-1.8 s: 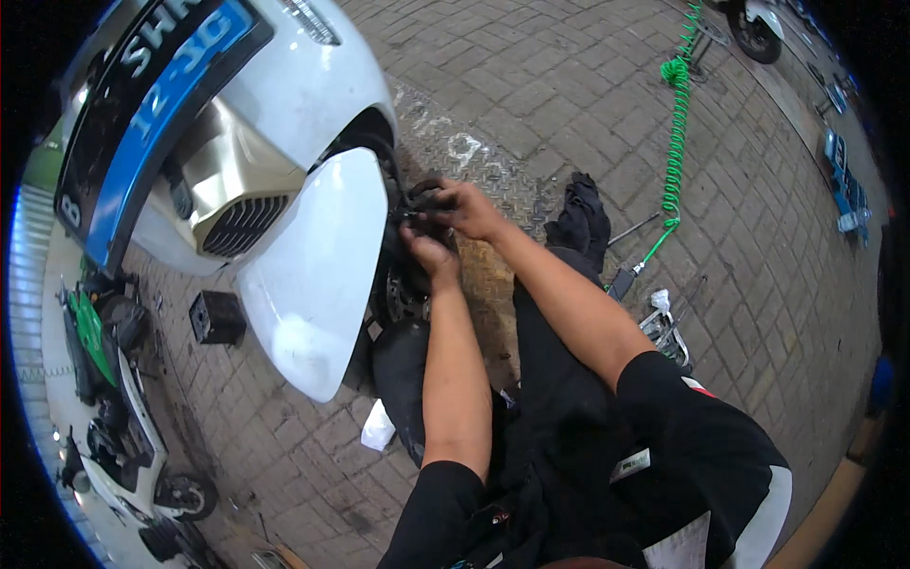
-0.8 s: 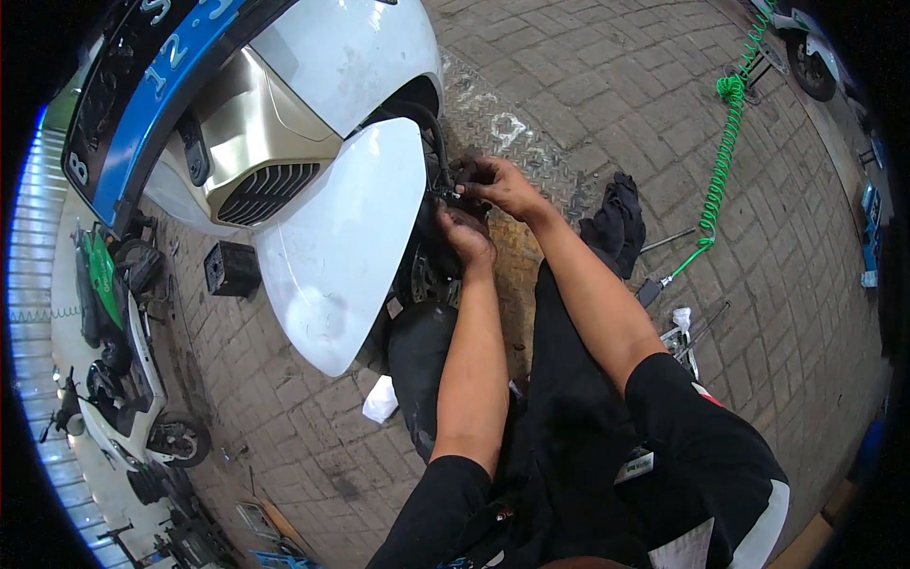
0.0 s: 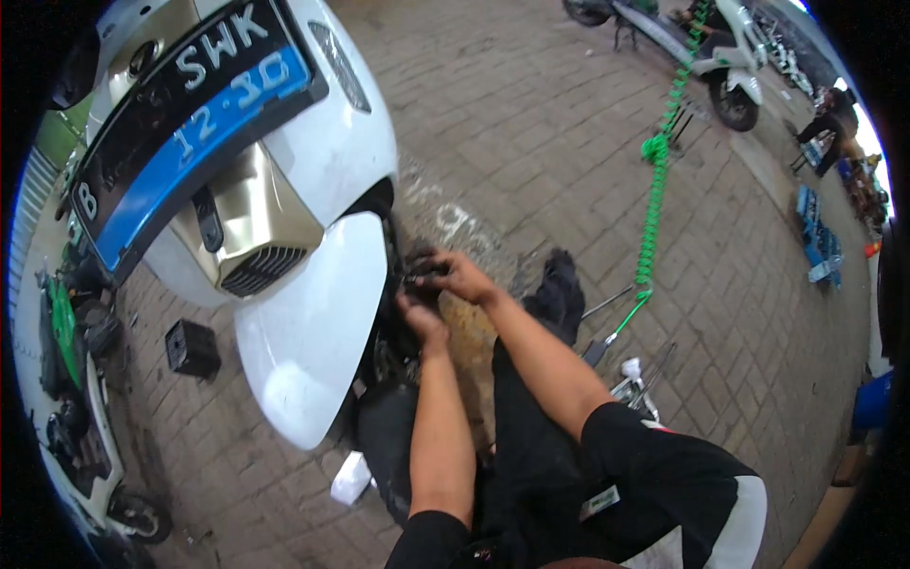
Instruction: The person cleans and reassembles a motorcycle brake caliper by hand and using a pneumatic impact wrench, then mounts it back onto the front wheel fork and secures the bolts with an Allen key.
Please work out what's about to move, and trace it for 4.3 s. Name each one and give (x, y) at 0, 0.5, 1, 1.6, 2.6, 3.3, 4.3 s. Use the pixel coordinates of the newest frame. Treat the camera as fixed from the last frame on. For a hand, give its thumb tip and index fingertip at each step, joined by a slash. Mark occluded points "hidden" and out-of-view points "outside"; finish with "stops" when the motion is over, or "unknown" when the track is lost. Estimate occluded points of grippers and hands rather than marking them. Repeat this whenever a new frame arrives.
small silver bolt: (415, 280) (418, 275) (417, 274) (411, 277) (396, 284) (391, 279) (399, 273)
left hand: (395, 286)/(413, 267) (408, 280)/(420, 263) (409, 269)/(424, 255) (398, 280)/(413, 261) (411, 317)/(385, 299) (394, 297)/(375, 284) (393, 306)/(382, 289)
right hand: (420, 284)/(413, 272) (420, 274)/(416, 264) (424, 275)/(425, 261) (422, 283)/(415, 272) (402, 288)/(395, 246) (398, 281)/(392, 249) (401, 277)/(405, 244)

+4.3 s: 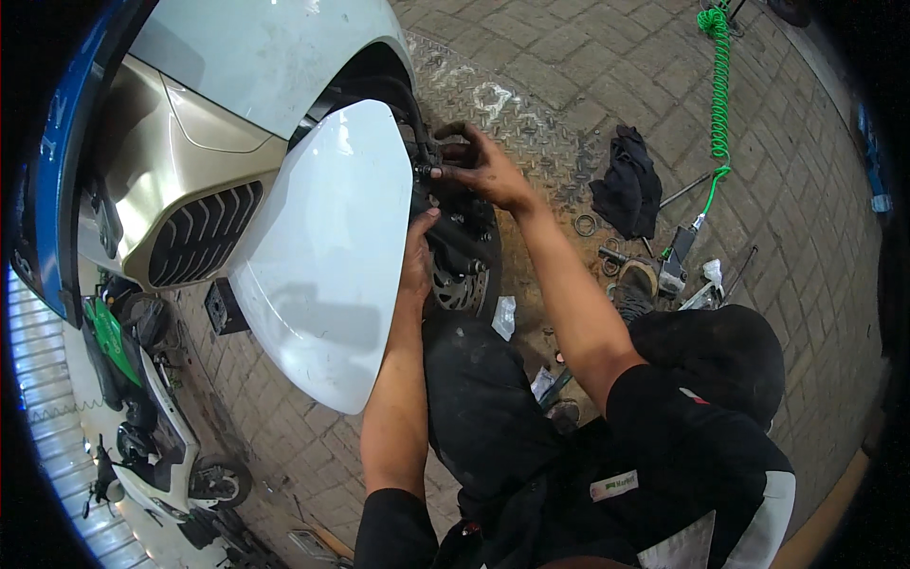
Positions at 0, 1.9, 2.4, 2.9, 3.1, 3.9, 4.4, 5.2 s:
left hand: (427, 216)/(412, 196) (418, 230)/(399, 215) (435, 200)/(408, 180) (424, 199)/(393, 179) (400, 207)/(391, 181) (391, 177)/(392, 163) (378, 189)/(391, 170) (372, 179)/(374, 166)
right hand: (433, 177)/(431, 136) (401, 173)/(404, 126) (457, 171)/(435, 156) (440, 162)/(432, 150) (439, 161)/(436, 159) (429, 176)/(417, 152) (423, 176)/(411, 163) (421, 181)/(420, 143)

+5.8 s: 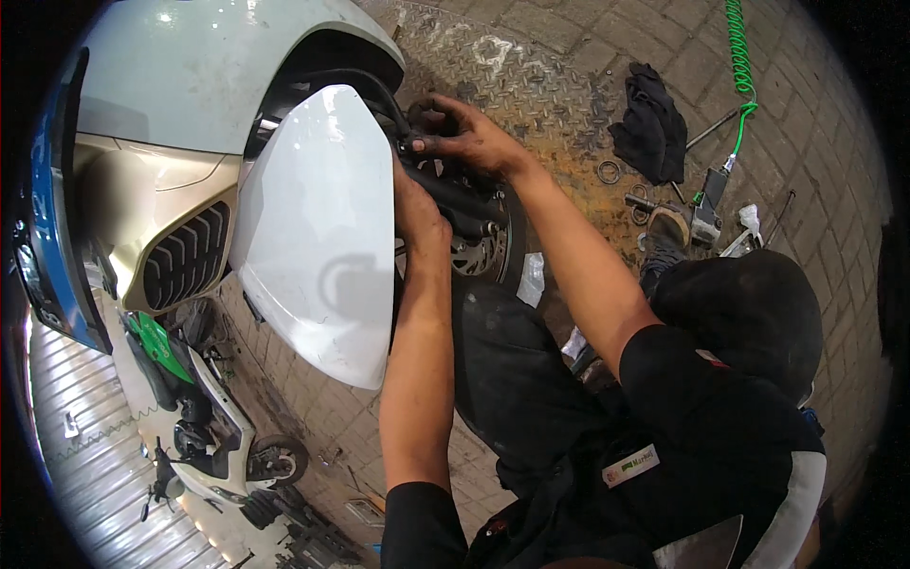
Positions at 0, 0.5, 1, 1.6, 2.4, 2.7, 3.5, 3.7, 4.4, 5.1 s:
small silver bolt: (408, 145) (409, 143) (404, 145) (402, 136) (425, 125) (421, 126) hidden hidden hidden hidden
left hand: (382, 141)/(375, 133) (393, 141)/(381, 132) (391, 135)/(375, 133) (436, 153)/(414, 140) (429, 144)/(397, 138) (423, 144)/(406, 137) (433, 136)/(393, 129) (434, 140)/(417, 134) (445, 142)/(419, 142) (440, 149)/(428, 145)
right hand: (416, 145)/(410, 112) (413, 147)/(409, 98) (409, 147)/(402, 121) (408, 140)/(413, 111) (424, 132)/(429, 103) (425, 128)/(415, 106) (442, 112)/(389, 109) (440, 124)/(391, 112) (420, 106)/(367, 101) (423, 108)/(381, 103)

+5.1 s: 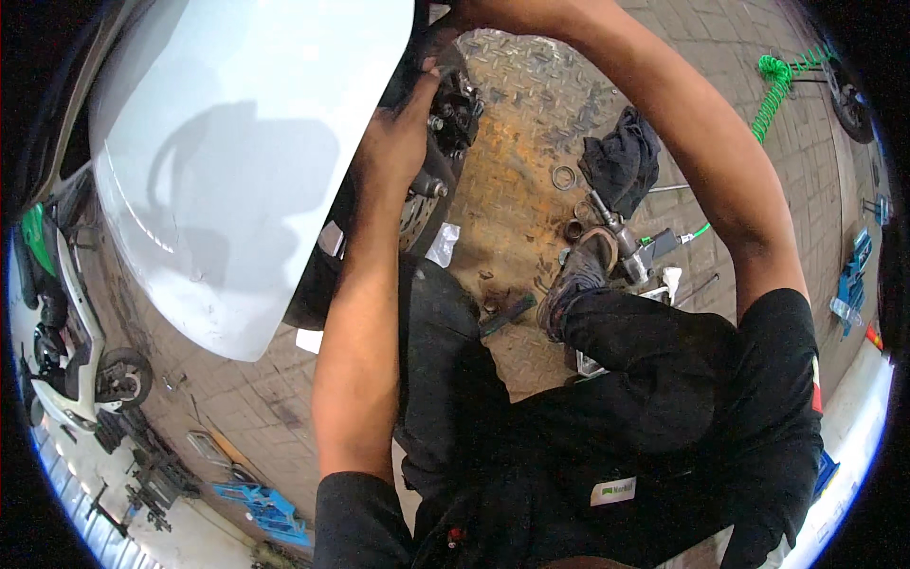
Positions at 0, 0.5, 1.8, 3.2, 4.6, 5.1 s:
small silver bolt: hidden (403, 69) (414, 58) (400, 59) (410, 37) (410, 28)
left hand: (427, 76)/(412, 64) (423, 83)/(399, 69) (432, 74)/(407, 57) (413, 93)/(388, 72) (413, 79)/(391, 76) (413, 78)/(397, 75)
right hand: (443, 20)/outside (433, 79)/(427, 50) (435, 61)/(418, 20) (423, 81)/(423, 54) (433, 75)/(421, 37) (434, 84)/(422, 43)

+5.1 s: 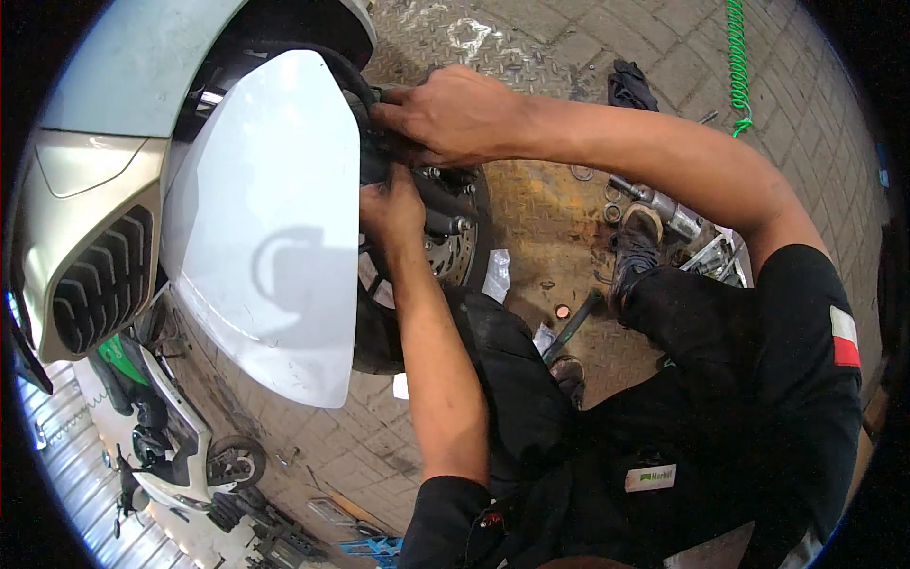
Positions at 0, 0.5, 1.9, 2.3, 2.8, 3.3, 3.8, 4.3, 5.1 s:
left hand: (397, 143)/(387, 144) (391, 144)/(372, 134) (332, 130)/(312, 160) (350, 117)/(323, 151) (337, 97)/(318, 114) (334, 102)/(316, 127) (322, 111)/(301, 145) (330, 113)/(308, 142) (332, 119)/(312, 140)
right hand: (414, 141)/(390, 113) (401, 141)/(405, 119) (673, 391)/(684, 392) (594, 413)/(595, 407) (635, 465)/(639, 470) (673, 452)/(683, 451) (680, 440)/(693, 431) (676, 451)/(689, 444) (677, 445)/(687, 435)

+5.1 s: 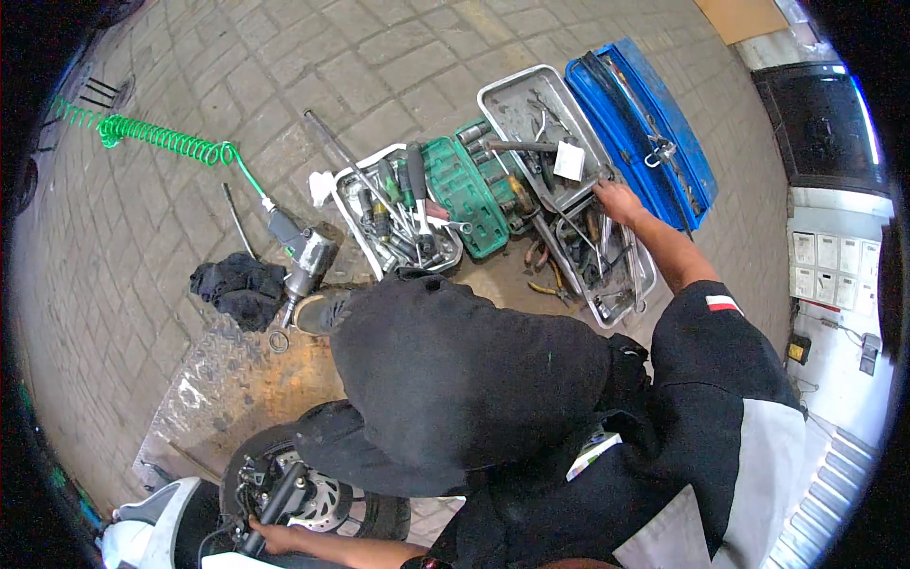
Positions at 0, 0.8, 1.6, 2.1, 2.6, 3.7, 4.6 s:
T-handle socket wrench: (626, 242) (655, 189) (236, 280) (202, 524) (218, 502) stops
left hand: (246, 518)/(262, 527) (252, 506)/(260, 511) (255, 511)/(253, 511) (279, 523)/(276, 519) (236, 517)/(225, 501) (239, 514)/(228, 496) (223, 504)/(220, 489)
right hand: (603, 205)/(594, 191) (654, 183)/(651, 174) (278, 236)/(255, 231) (173, 470)/(169, 471) (198, 466)/(194, 468) (211, 461)/(204, 488) (210, 470)/(200, 448)

